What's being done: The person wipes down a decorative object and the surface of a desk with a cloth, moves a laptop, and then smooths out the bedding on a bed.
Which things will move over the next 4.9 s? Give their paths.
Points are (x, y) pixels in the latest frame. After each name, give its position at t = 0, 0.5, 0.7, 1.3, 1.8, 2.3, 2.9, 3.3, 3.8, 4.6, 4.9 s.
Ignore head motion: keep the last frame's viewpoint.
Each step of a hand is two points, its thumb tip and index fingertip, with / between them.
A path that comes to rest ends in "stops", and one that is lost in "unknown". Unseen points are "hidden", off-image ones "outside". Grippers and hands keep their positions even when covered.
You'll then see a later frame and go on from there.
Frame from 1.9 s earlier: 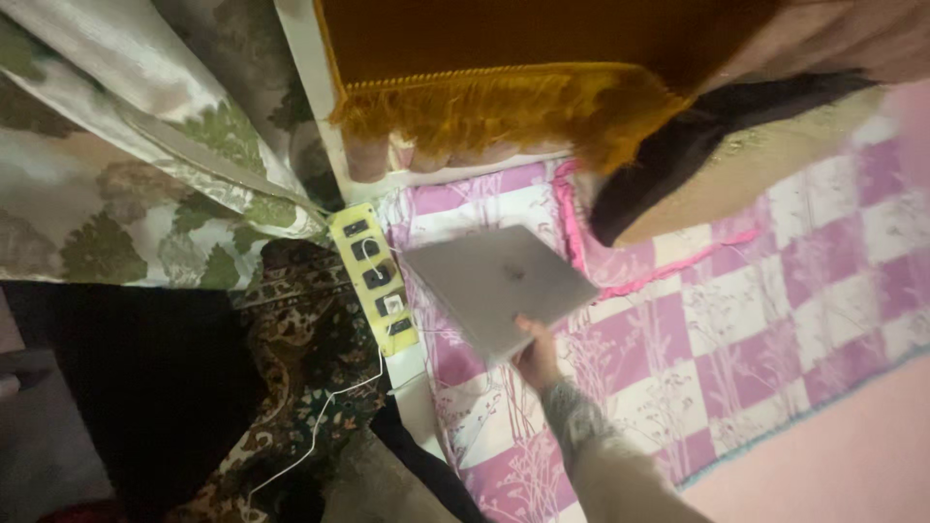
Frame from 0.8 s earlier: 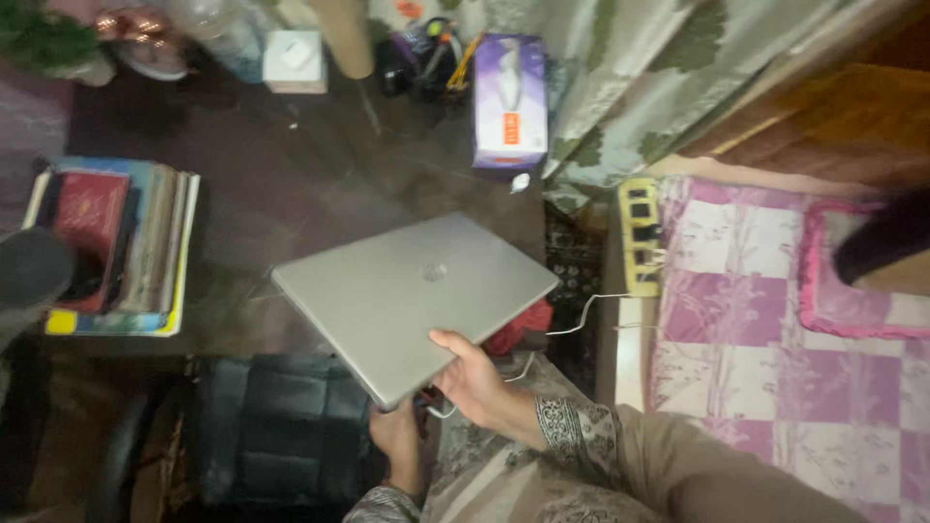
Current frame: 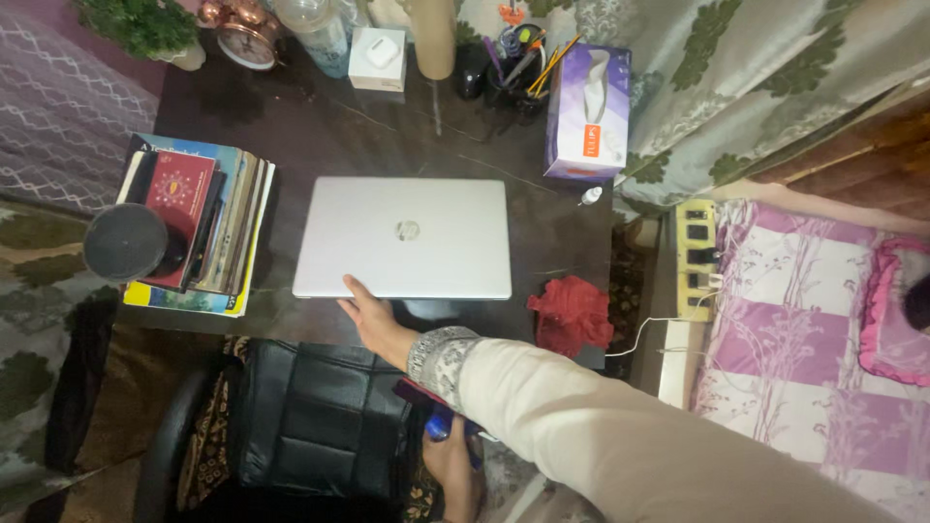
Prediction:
red cloth: (571, 314) (571, 314) (571, 314) (572, 315) (705, 272) (696, 282) (538, 341) (501, 317) (470, 340) (309, 321) (427, 337)
smartphone with red case: (424, 397) (448, 371) (458, 361) (486, 330) (590, 250) (588, 246) (586, 254) stops
small bottle with blue cap: (437, 427) (435, 434) (431, 431) (480, 367) (590, 271) (589, 264) (491, 385) (450, 396) (415, 405) (342, 460) (349, 433)
white phone charging cable: (634, 346) (627, 345) (630, 342) (598, 379) (687, 326) (680, 329) (579, 321) stops
left hand: (458, 414)/(454, 414) (463, 415)/(449, 405) (461, 417)/(447, 406) (508, 351)/(491, 359) (616, 282)/(570, 271) (616, 272)/(570, 262) (506, 363)/(495, 371) (465, 380)/(455, 381) (429, 388)/(420, 388) (357, 434)/(349, 436) (362, 410)/(357, 414)
right hand: (349, 282)/(354, 278) (338, 281)/(334, 288) (332, 276)/(329, 287) (575, 333)/(552, 312) (731, 271)/(717, 248) (720, 278)/(703, 260) (546, 369)/(520, 356) (500, 343)/(477, 323) (469, 373)/(447, 345) (310, 353)/(285, 327) (429, 369)/(402, 344)

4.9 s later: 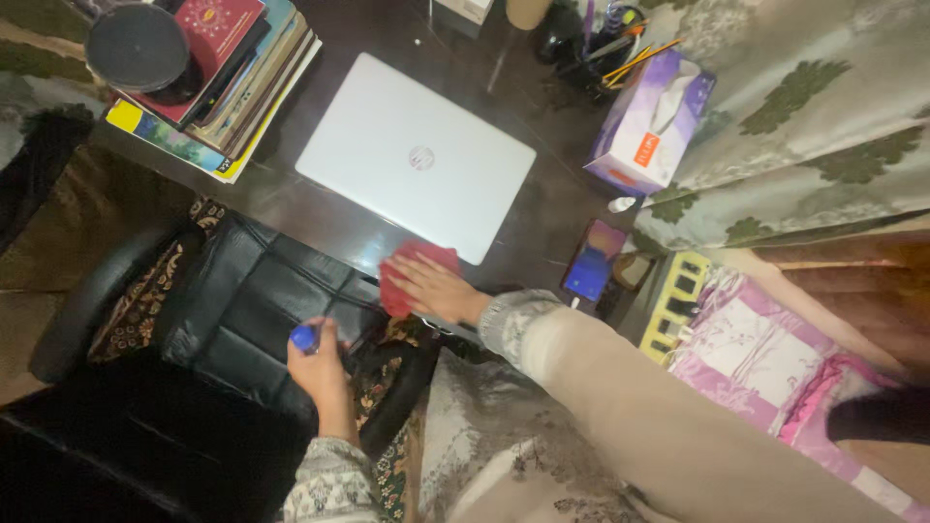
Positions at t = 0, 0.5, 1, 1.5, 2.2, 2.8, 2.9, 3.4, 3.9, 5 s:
red cloth: (416, 278) (483, 360) (532, 421) (519, 310) (515, 328) (515, 328) (515, 328) hidden hidden hidden
small bottle with blue cap: (307, 338) (403, 345) (464, 381) (416, 439) outside outside outside outside outside outside
left hand: (328, 322)/(321, 323) (400, 342)/(405, 333) (483, 390)/(495, 387) (434, 466)/(434, 450) outside outside outside outside outside outside
right hand: (406, 309)/(389, 274) (495, 366)/(477, 333) (490, 403)/(483, 374) (503, 289)/(512, 266) outside outside outside outside outside outside

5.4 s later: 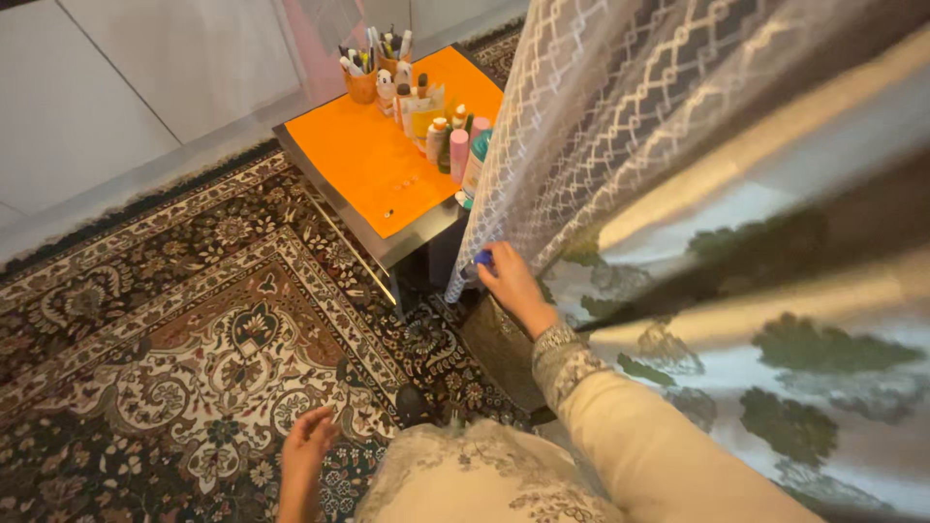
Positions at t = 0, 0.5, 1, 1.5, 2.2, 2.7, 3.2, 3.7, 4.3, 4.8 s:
small bottle with blue cap: (478, 264) (458, 199) (451, 203) (452, 205) (448, 202) (449, 195) stops
small earring: (388, 214) (388, 214) (388, 214) (388, 214) (388, 214) (389, 210) (391, 218) (413, 204) (440, 187) (440, 187)
left hand: (328, 421)/(330, 411) (337, 364)/(340, 360) (357, 365)/(359, 364) (357, 361)/(359, 360) (352, 370)/(354, 368) (357, 384)/(359, 383) (361, 378)/(362, 377) (365, 377)/(366, 379) (362, 362)/(361, 361) (352, 367)/(353, 367)
right hand: (480, 266)/(486, 250) (454, 194)/(459, 181) (449, 193)/(454, 180) (452, 193)/(455, 180) (453, 195)/(449, 178) (391, 215)/(389, 202) (391, 221)/(394, 219) (431, 194)/(431, 193) (399, 228)/(398, 230) (393, 253)/(391, 228)

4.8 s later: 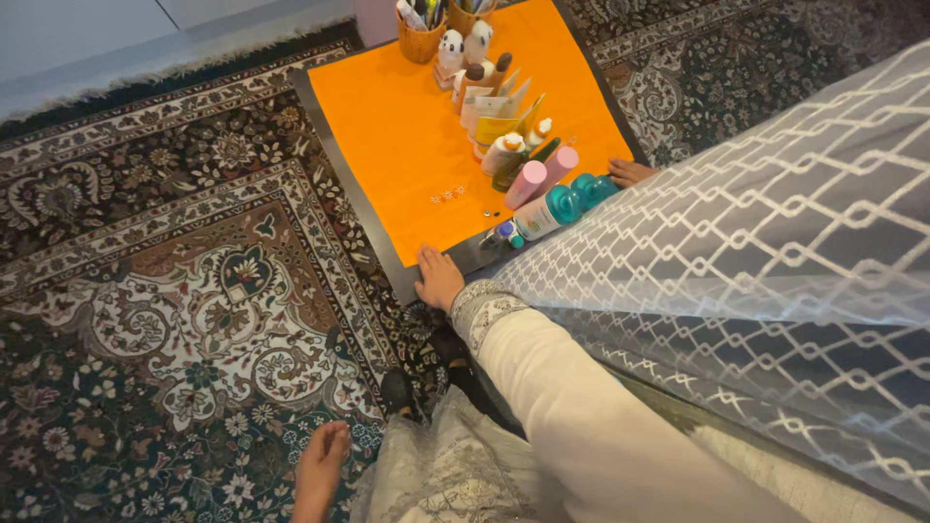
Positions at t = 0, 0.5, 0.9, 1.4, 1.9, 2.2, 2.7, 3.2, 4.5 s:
left hand: (343, 429)/(345, 422) (336, 401)/(323, 389) (348, 372)/(304, 340) (370, 377)/(335, 338) (398, 477)/(379, 421) outside/(409, 493) outside outside outside
right hand: (415, 284)/(419, 250) (420, 301)/(416, 259) (443, 324)/(452, 284) (471, 376)/(491, 339) outside/(534, 499) outside outside outside outside

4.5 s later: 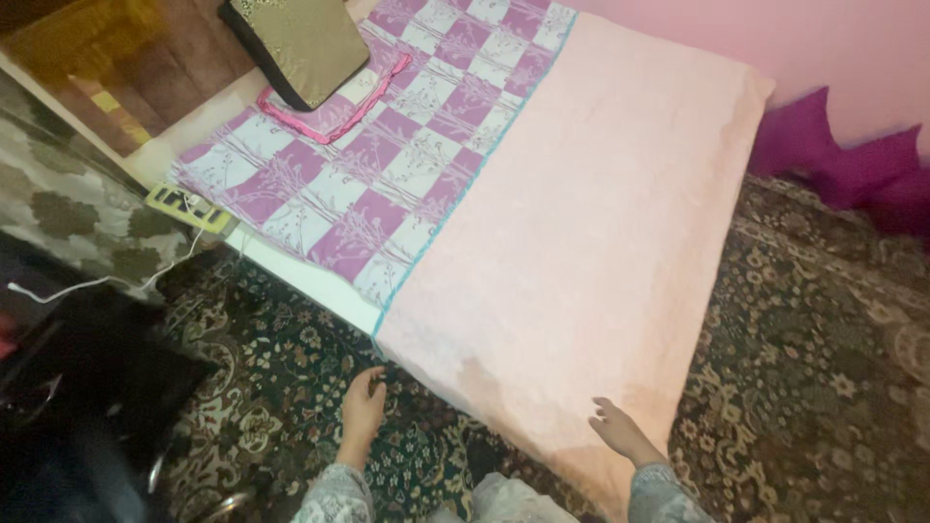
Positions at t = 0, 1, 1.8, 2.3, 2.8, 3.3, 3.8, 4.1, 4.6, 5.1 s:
thin grey-white cable: (243, 244) (243, 244) (243, 244) (243, 244) (243, 244) (243, 244) (243, 244) (292, 224) (198, 177) (44, 135)
purple and white checkered bedsheet: (392, 153) (392, 153) (306, 166) (302, 159) (300, 155) (320, 117) stops
left hand: (383, 384)/(380, 368) (226, 225)/(235, 225) (272, 242)/(279, 237) (260, 240)/(272, 237) (264, 239)/(278, 234) (263, 252)/(270, 249) (237, 233)/(242, 228) (220, 236)/(224, 235) (166, 155)/(183, 160) (22, 135)/(34, 136)
right hand: (584, 412)/(592, 388) (314, 245)/(319, 233) (296, 256)/(293, 245) (293, 250)/(301, 246) (302, 258)/(308, 254) (284, 270)/(297, 259) (243, 267)/(239, 264) (249, 227)/(242, 223) (192, 151)/(192, 156) (39, 119)/(41, 117)

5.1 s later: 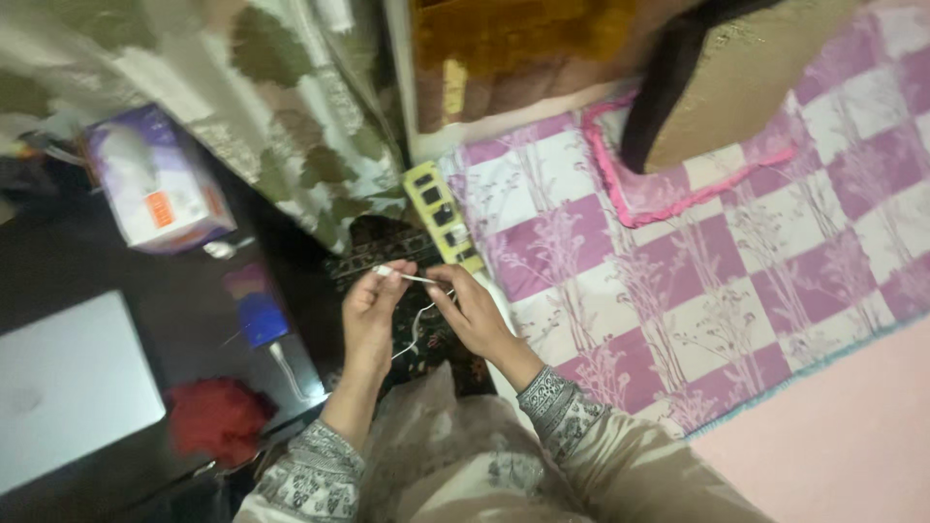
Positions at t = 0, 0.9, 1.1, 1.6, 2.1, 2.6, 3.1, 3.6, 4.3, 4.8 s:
smartphone with red case: (256, 304) (256, 304) (250, 292) (251, 260) (259, 233) (251, 244) (240, 243) (216, 251) (164, 217) (146, 225)
white phone charging cable: (410, 343) (410, 343) (410, 343) (381, 307) (385, 302) (383, 301) (380, 300) (376, 302) (354, 282) (358, 279)
thin grey-white cable: (416, 279) (523, 258) (562, 253) stops
left hand: (393, 275)/(400, 265) (262, 329)/(231, 322) (298, 305)/(229, 300) (307, 275)/(237, 275) (317, 233)/(256, 241) (308, 242)/(244, 250) (300, 243)/(236, 250) (271, 246)/(215, 263) (232, 214)/(173, 231) (175, 206)/(141, 246)
right hand: (432, 288)/(432, 272) (459, 275)/(452, 258) (340, 307)/(335, 295) (303, 338)/(297, 313) (319, 323)/(311, 303) (310, 332)/(298, 312) (303, 334)/(293, 314) (287, 333)/(288, 333) (258, 304)/(259, 300) (216, 277)/(223, 275)

